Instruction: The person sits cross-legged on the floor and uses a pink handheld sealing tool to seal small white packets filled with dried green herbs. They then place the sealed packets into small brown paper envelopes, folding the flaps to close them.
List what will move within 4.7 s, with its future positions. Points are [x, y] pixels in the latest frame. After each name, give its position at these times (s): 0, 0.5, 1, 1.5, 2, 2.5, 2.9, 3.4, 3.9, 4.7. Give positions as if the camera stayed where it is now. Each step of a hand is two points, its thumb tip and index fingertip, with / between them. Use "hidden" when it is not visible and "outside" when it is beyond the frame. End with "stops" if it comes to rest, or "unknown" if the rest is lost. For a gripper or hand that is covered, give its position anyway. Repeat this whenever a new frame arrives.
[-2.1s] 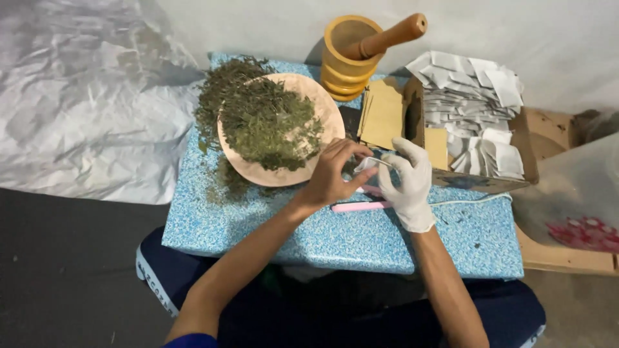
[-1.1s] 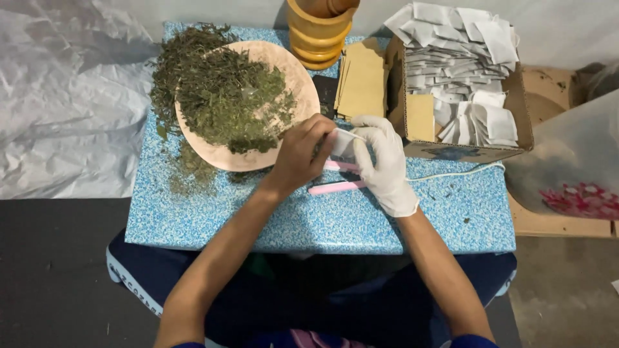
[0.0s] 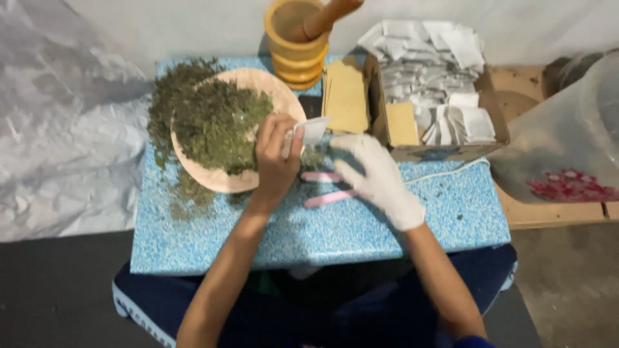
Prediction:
small white herb packet: [310, 131] [311, 130] [302, 137] [318, 146] [326, 147] [324, 152] stops
pink handheld sealing tool: [339, 189] [344, 181] [354, 140] [352, 145] stops
left hand: [298, 126]/[302, 128] [299, 125]/[300, 128] [282, 137]/[294, 135] [306, 139]/[317, 144] [310, 141]/[322, 144] [312, 142]/[323, 145] [312, 141]/[323, 146] [315, 142]/[324, 143] stops
right hand: [332, 167]/[332, 144] [335, 195]/[341, 166] [327, 162]/[354, 114] [324, 163]/[350, 128] [323, 160]/[346, 134] [327, 158]/[346, 135] stops

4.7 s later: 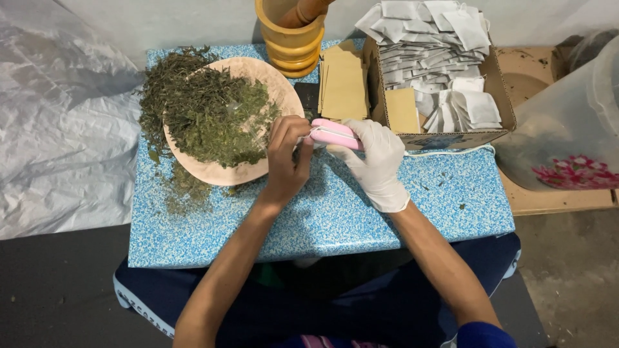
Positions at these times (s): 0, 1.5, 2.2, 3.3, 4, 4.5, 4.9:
small white herb packet: [319, 142] hidden hidden [331, 148] stops
pink handheld sealing tool: [347, 136] [336, 150] [344, 150] [353, 134] [355, 138] [360, 137] [362, 137]
left hand: [311, 133]/[319, 134] [326, 152]/[317, 151] [340, 155]/[328, 155] [328, 145]/[316, 141] [324, 142]/[319, 150] [327, 142]/[321, 146] [327, 140]/[320, 144]
right hand: [324, 147]/[342, 124] [318, 162]/[328, 138] [355, 138]/[351, 144] [372, 103]/[370, 123] [380, 108]/[375, 131] [387, 107]/[381, 128] [387, 104]/[382, 127]

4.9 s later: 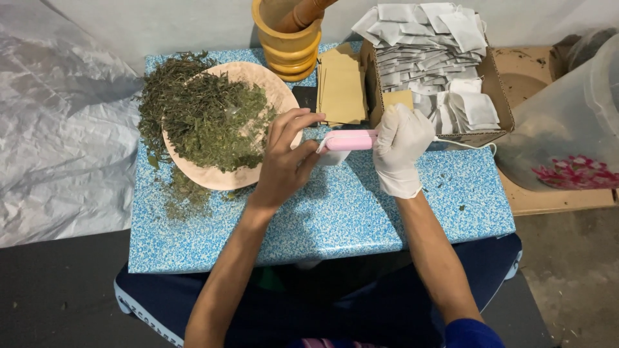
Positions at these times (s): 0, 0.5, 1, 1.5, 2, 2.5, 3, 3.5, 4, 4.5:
small white herb packet: [332, 155] [330, 152] [326, 149] [321, 146] [305, 131] [314, 136] [326, 144] [328, 154] [329, 157] [323, 160]
pink handheld sealing tool: [363, 140] [367, 138] [372, 137] [377, 136] [389, 125] [365, 130] [354, 138] [354, 138] [353, 142] [350, 145]
left hand: [327, 144]/[320, 148] [325, 141]/[318, 146] [323, 140]/[314, 147] [318, 138]/[311, 145] [298, 126]/[288, 137] [307, 129]/[303, 138] [316, 139]/[310, 148] [321, 142]/[317, 149] [325, 146]/[319, 151] [340, 164]/[325, 146]
right hand: [387, 107]/[382, 130] [394, 107]/[390, 130] [401, 104]/[392, 128] [406, 104]/[396, 126] [428, 99]/[403, 120] [389, 113]/[385, 127] [367, 128]/[371, 133] [370, 121]/[369, 134] [374, 116]/[373, 137] [366, 118]/[370, 140]

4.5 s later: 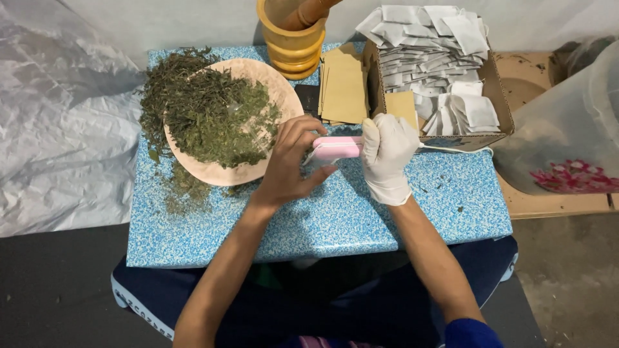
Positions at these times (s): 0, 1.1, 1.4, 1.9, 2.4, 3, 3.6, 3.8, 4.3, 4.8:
small white herb packet: [323, 160] [310, 163] [308, 163] [314, 161] [334, 161] [334, 159] [332, 159] [331, 159] [330, 156] [326, 151]
left hand: [339, 165]/[325, 147] [335, 159]/[335, 149] [335, 161]/[333, 150] [341, 162]/[336, 146] [331, 151]/[326, 153] [328, 149]/[324, 155] [329, 149]/[327, 153] [329, 150]/[327, 152] [329, 149]/[325, 151] [324, 144]/[319, 148]
right hand: [366, 120]/[370, 142] [355, 127]/[344, 133] [350, 135]/[338, 130] [363, 126]/[352, 131] [371, 122]/[357, 128] [376, 120]/[361, 127] [381, 119]/[363, 129] [382, 118]/[364, 129] [385, 117]/[365, 130] [388, 117]/[370, 132]

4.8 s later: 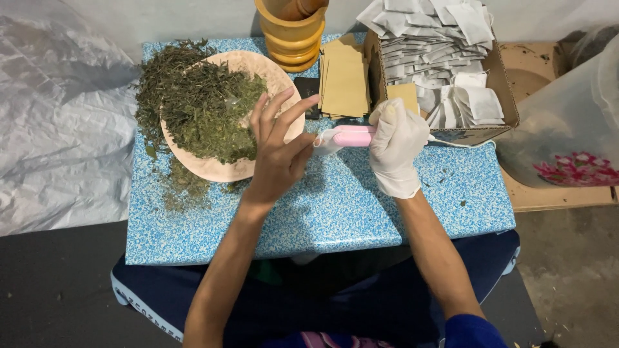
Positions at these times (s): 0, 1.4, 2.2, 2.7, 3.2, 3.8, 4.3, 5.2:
small white herb packet: [327, 143] [324, 137] [321, 138] [302, 126] [315, 131] [330, 135] [326, 136] [328, 144]
pink handheld sealing tool: [364, 136] [370, 132] [373, 133] [380, 127] [365, 130] [351, 136] [349, 130] [346, 132]
left hand: [324, 136]/[320, 140] [316, 131]/[316, 135] [310, 131]/[310, 134] [290, 120]/[286, 129] [303, 124]/[302, 132] [320, 135]/[318, 136] [317, 134]/[316, 138] [322, 136]/[317, 143]
right hand: [392, 107]/[372, 123] [398, 105]/[378, 121] [403, 103]/[381, 119] [411, 103]/[388, 121] [383, 106]/[374, 123] [363, 127]/[359, 126] [358, 114]/[353, 110] [357, 113]/[348, 117]

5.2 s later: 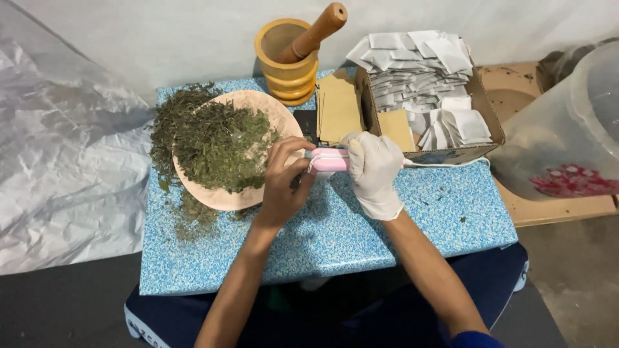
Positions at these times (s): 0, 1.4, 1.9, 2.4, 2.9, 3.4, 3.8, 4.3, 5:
small white herb packet: [325, 171] [327, 178] [327, 177] [328, 176] [327, 176] [324, 177] [322, 183] [306, 177] [304, 176]
pink handheld sealing tool: [340, 159] [341, 164] [340, 162] [341, 159] [340, 159] [340, 162] [329, 168] stops
left hand: [319, 163]/[315, 170] [321, 168]/[321, 172] [318, 167]/[318, 173] [316, 164]/[315, 172] [316, 164]/[315, 172] [321, 166]/[315, 171] [325, 180]/[323, 167] [326, 174]/[325, 166] [327, 174]/[325, 166]
right hand: [348, 141]/[341, 146] [347, 142]/[343, 153] [346, 140]/[338, 150] [350, 140]/[340, 151] [349, 141]/[349, 152] [342, 147]/[346, 158] [341, 141]/[341, 149] [334, 162]/[341, 164] [326, 159]/[337, 165]

